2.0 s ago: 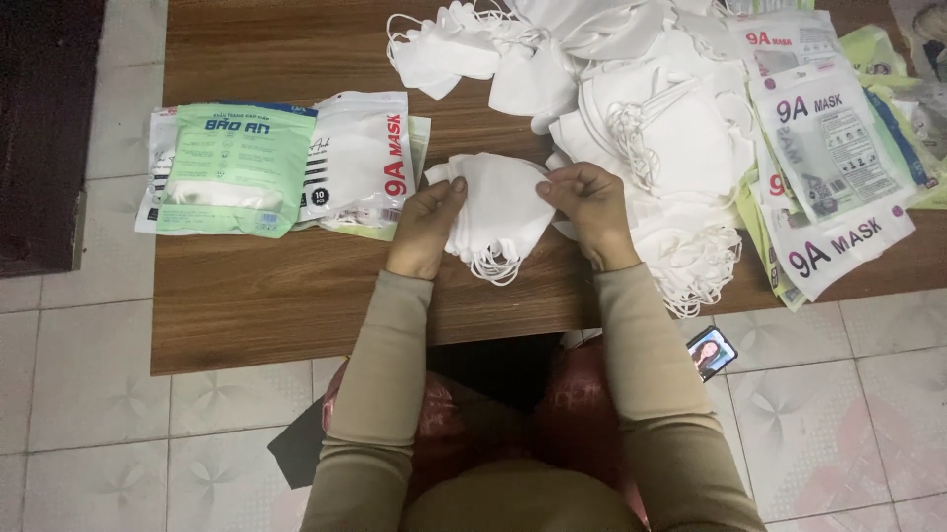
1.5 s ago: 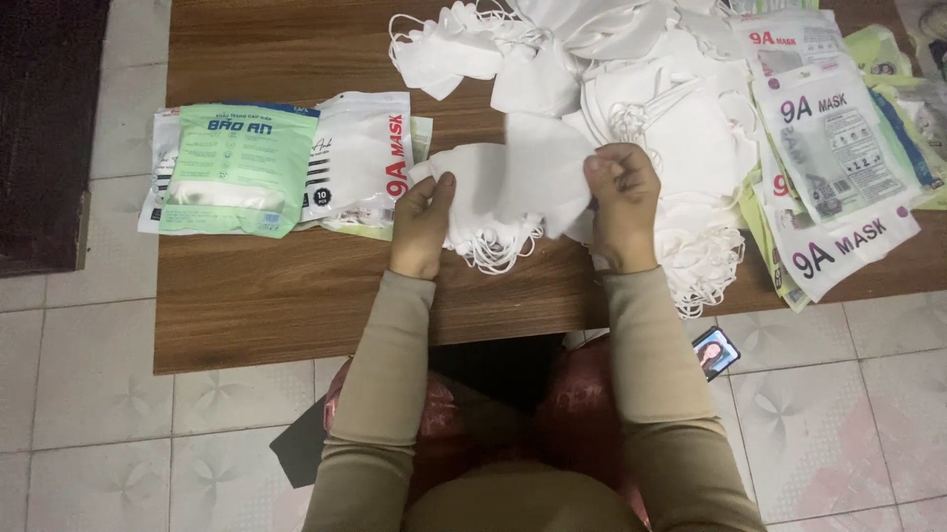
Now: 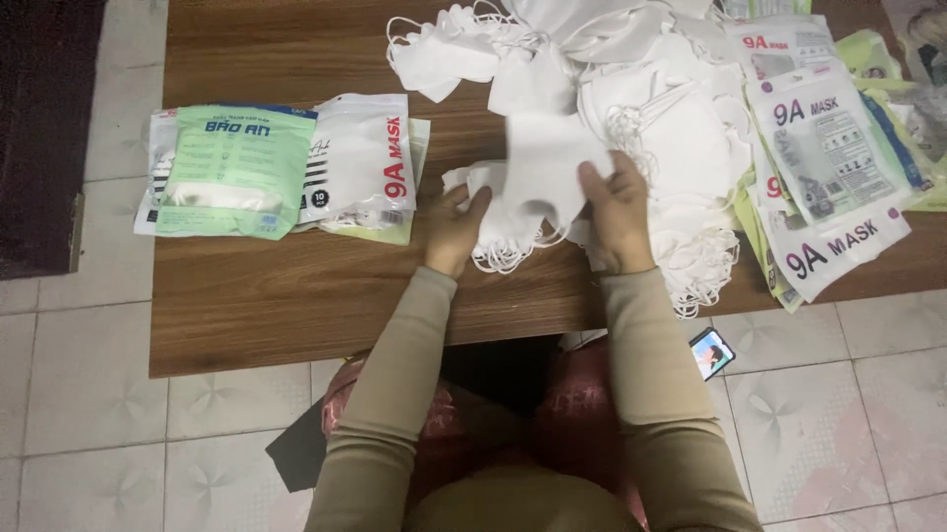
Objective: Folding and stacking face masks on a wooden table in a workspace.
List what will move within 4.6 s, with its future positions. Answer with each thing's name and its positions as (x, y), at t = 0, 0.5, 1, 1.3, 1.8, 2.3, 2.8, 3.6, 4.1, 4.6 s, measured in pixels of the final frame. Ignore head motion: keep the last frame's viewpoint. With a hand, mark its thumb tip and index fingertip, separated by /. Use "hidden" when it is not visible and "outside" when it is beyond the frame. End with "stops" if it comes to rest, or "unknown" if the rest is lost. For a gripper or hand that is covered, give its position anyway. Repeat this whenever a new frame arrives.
stack of white folded face masks: (491, 210) (500, 197) (420, 165) (410, 163) (423, 168) (465, 185) (457, 181) (423, 174) (432, 182) (423, 181)
white face mask: (550, 166) (510, 194) hidden hidden hidden hidden hidden hidden hidden hidden
white face mask: hidden hidden hidden hidden hidden hidden hidden (510, 191) (513, 189) (556, 170)
left hand: (492, 189)/(486, 187) (469, 183)/(477, 184) (386, 155)/(359, 158) (360, 159)/(367, 154) (382, 160)/(388, 160) (434, 172)/(437, 163) (431, 173)/(429, 162) (395, 166)/(376, 141) (407, 172)/(417, 153) (412, 169)/(416, 152)
right hand: (588, 156)/(585, 151) (541, 182)/(541, 181) (516, 193)/(526, 177) (496, 214)/(524, 159) (561, 195)/(567, 178) (543, 177)/(556, 163) (517, 185)/(539, 152) (525, 200)/(541, 171) (537, 199)/(549, 170) (581, 162)/(586, 156)

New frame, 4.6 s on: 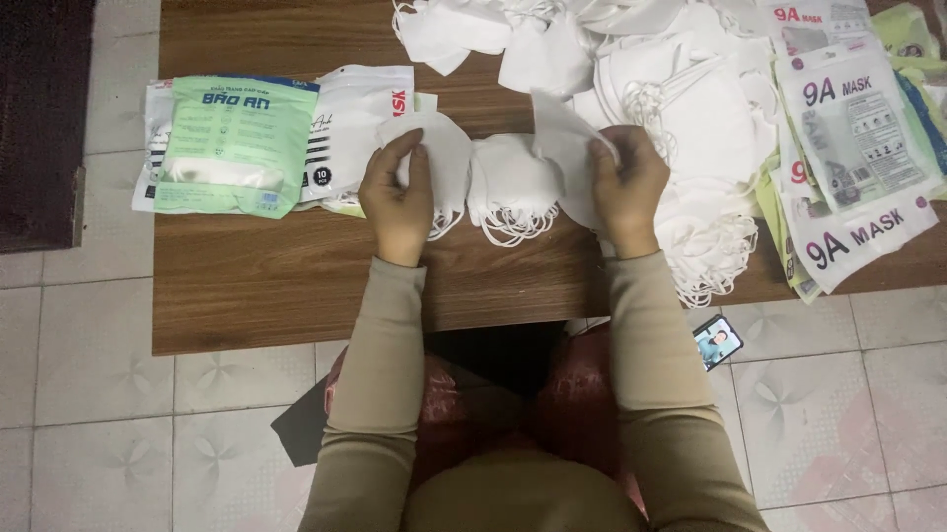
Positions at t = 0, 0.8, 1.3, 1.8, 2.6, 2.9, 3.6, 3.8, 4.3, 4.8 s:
stack of white folded face masks: (429, 163) (468, 177) (464, 169) (470, 164) (463, 170) (464, 169) (431, 184) (433, 185) (433, 192) (462, 199)
white face mask: hidden (533, 181) (534, 164) (486, 166) hidden hidden hidden hidden hidden hidden
white face mask: hidden hidden hidden hidden hidden (521, 165) (520, 178) (522, 181) (515, 190) (487, 198)
left hand: (418, 150)/(422, 133) (440, 168)/(417, 120) (436, 163)/(438, 143) (435, 147)/(429, 142) (427, 156)/(417, 160) (429, 151)/(413, 146) (402, 179)/(405, 157) (406, 176)/(408, 156) (423, 171)/(422, 161) (424, 173)/(430, 167)
right hand: (597, 144)/(602, 138) (544, 197)/(571, 148) (561, 168)/(563, 153) (512, 159)/(518, 140) (521, 164)/(518, 145) (526, 180)/(546, 142) (547, 183)/(559, 153) (556, 178)/(563, 162) (561, 160)/(557, 157) (538, 169)/(534, 169)

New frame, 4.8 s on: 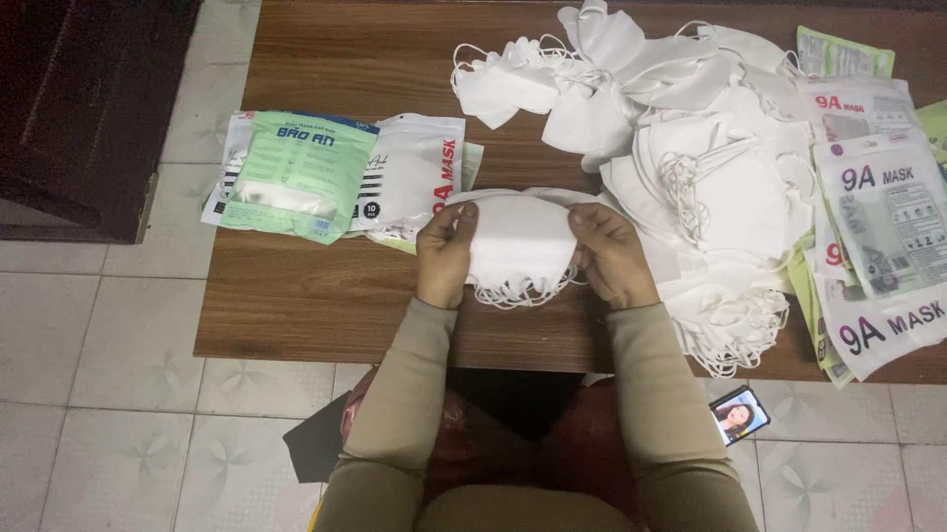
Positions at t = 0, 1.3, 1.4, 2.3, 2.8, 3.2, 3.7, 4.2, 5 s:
stack of white folded face masks: (500, 236) (490, 222) (491, 223) (518, 243) (493, 226) (486, 221) (497, 222) (513, 230) (518, 244)
white face mask: hidden (558, 221) (560, 221) (525, 242) hidden hidden hidden hidden hidden
white face mask: hidden hidden hidden hidden (562, 220) (577, 195) (593, 187) (528, 228) hidden
left hand: (467, 208)/(473, 204) (450, 199)/(456, 193) (454, 202)/(457, 193) (497, 216)/(489, 194) (467, 206)/(469, 191) (466, 207)/(472, 193) (469, 209)/(475, 195) (490, 205)/(489, 202) (491, 211)/(493, 209)
right hand: (575, 215)/(572, 215) (562, 233)/(588, 194) (564, 236)/(588, 198) (543, 221)/(547, 216) (566, 235)/(585, 199) (603, 196)/(613, 188) (625, 189)/(628, 187) (547, 219)/(552, 214) (580, 235)/(604, 197)

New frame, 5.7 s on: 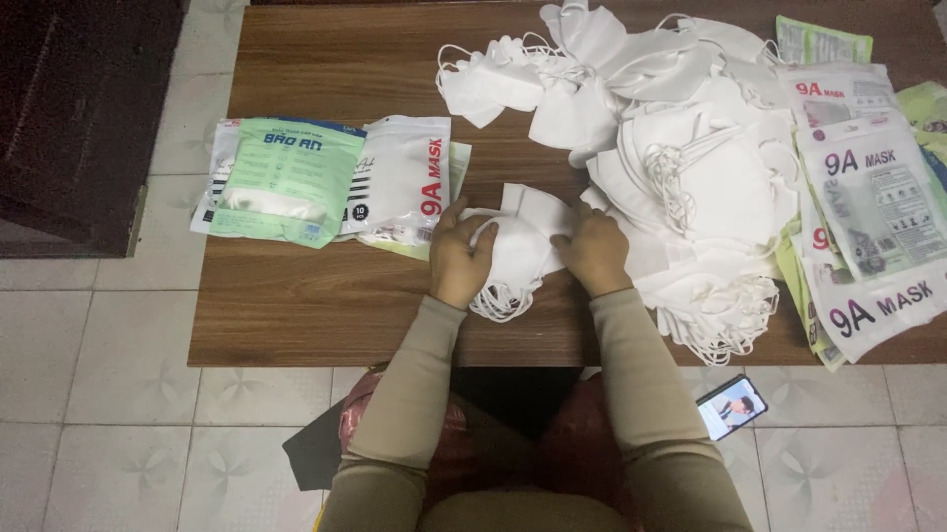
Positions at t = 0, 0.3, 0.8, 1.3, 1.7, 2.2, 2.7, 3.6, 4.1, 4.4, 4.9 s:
stack of white folded face masks: (506, 253) (509, 247) (508, 238) (507, 235) (478, 216) (468, 212) (499, 226) (475, 213) (476, 217) (463, 209) (493, 230)
white face mask: (539, 217) (547, 211) (529, 236) hidden hidden hidden hidden hidden hidden hidden hidden
white face mask: hidden hidden hidden (544, 189) (548, 211) (565, 190) (514, 223) hidden hidden hidden hidden
white face mask: hidden hidden hidden hidden hidden hidden (547, 189) (547, 207) (547, 211) (559, 185) (502, 225)
left hand: (491, 225)/(491, 219) (488, 215)/(488, 214) (474, 204)/(482, 203) (476, 207)/(484, 206) (436, 196)/(450, 192) (445, 197)/(456, 194) (465, 201)/(475, 203) (442, 198)/(453, 190) (446, 201)/(455, 191) (437, 197)/(443, 187) (457, 205)/(474, 201)
right hand: (560, 238)/(579, 213) (577, 209)/(584, 200) (553, 219)/(558, 213) (548, 205)/(545, 203) (564, 223)/(582, 195) (586, 196)/(592, 190) (530, 223)/(545, 205) (567, 217)/(579, 198) (570, 224)/(576, 208) (594, 191)/(594, 188) (526, 230)/(530, 225)

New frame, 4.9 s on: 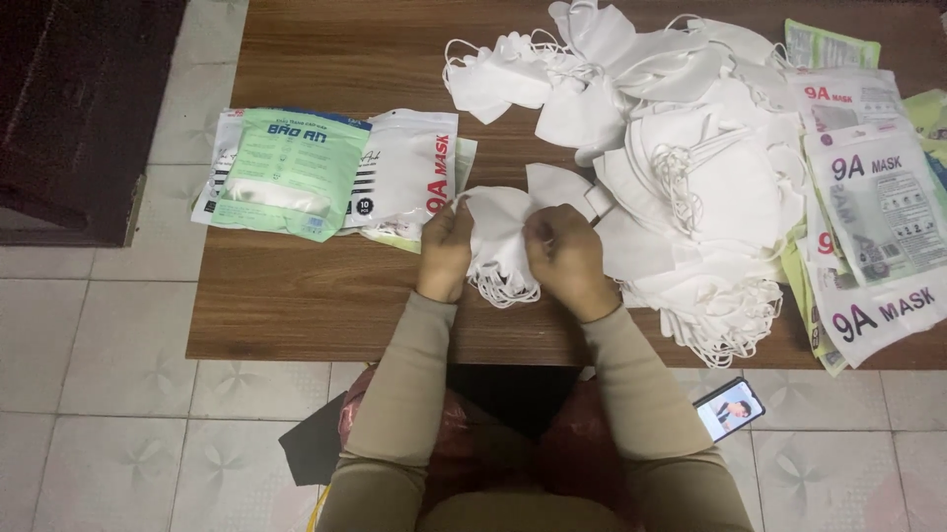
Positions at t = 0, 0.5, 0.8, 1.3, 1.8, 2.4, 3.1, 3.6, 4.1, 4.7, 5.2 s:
stack of white folded face masks: (496, 229) (484, 218) (484, 218) (483, 218) (488, 221) (454, 203) (471, 211) (473, 212) (464, 210) (513, 229) (503, 232)
white face mask: (558, 186) (558, 186) (556, 191) (544, 174) (496, 213) hidden hidden hidden hidden hidden hidden
white face mask: hidden hidden hidden hidden hidden hidden (545, 214) (544, 219) (565, 209) (522, 223) (537, 215)
left hand: (460, 203)/(476, 199) (455, 199)/(462, 190) (449, 194)/(463, 189) (450, 193)/(463, 197) (469, 200)/(473, 200) (422, 196)/(370, 163) (448, 198)/(452, 180) (450, 199)/(455, 183) (448, 199)/(452, 184) (470, 205)/(484, 206) (464, 200)/(477, 204)
right hand: (528, 229)/(533, 225) (556, 218)/(567, 197) (568, 217)/(581, 204) (566, 206)/(574, 192) (512, 233)/(523, 225) (538, 260)/(531, 231) (567, 214)/(582, 198) (561, 229)/(580, 209) (585, 204)/(595, 192) (557, 206)/(554, 202) (579, 193)/(571, 189)

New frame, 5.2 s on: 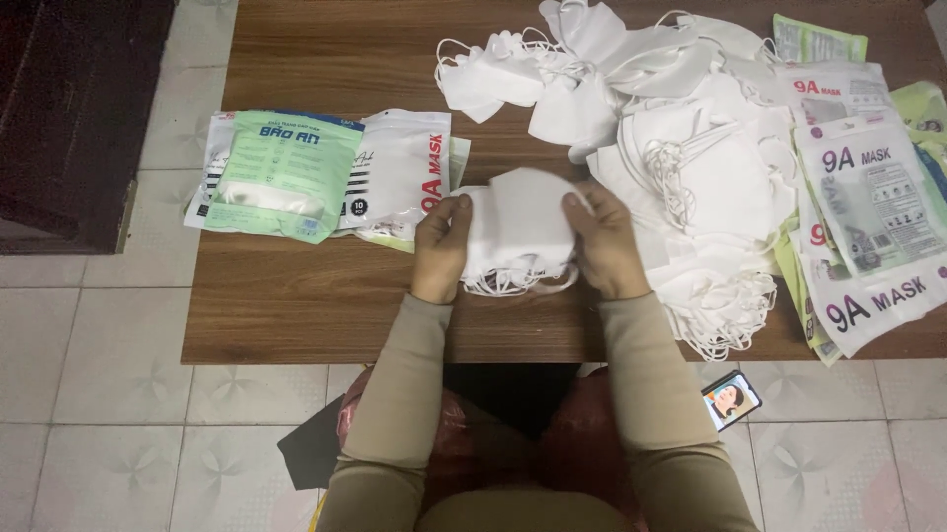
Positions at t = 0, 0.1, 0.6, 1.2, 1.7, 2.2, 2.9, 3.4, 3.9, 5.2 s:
stack of white folded face masks: (497, 232) (508, 229) (477, 216) (476, 216) (473, 220) (510, 249) (472, 215) (503, 241) (492, 228) (486, 230)
white face mask: hidden hidden (542, 222) (541, 222) (554, 219) (522, 247) hidden hidden hidden hidden
white face mask: hidden hidden hidden hidden hidden hidden (551, 208) (521, 245) hidden hidden
left hand: (458, 200)/(471, 204) (462, 200)/(474, 206) (443, 204)/(446, 184) (441, 203)/(449, 189) (457, 203)/(458, 193) (506, 230)/(506, 220) (444, 202)/(446, 188) (493, 211)/(484, 207) (455, 205)/(458, 196) (467, 204)/(470, 200)
right hand: (572, 192)/(565, 188) (552, 203)/(545, 201) (542, 232)/(567, 194) (548, 236)/(571, 210) (566, 218)/(574, 209) (527, 234)/(535, 226) (566, 208)/(575, 197) (537, 231)/(539, 225) (545, 232)/(563, 204) (567, 207)/(572, 202)

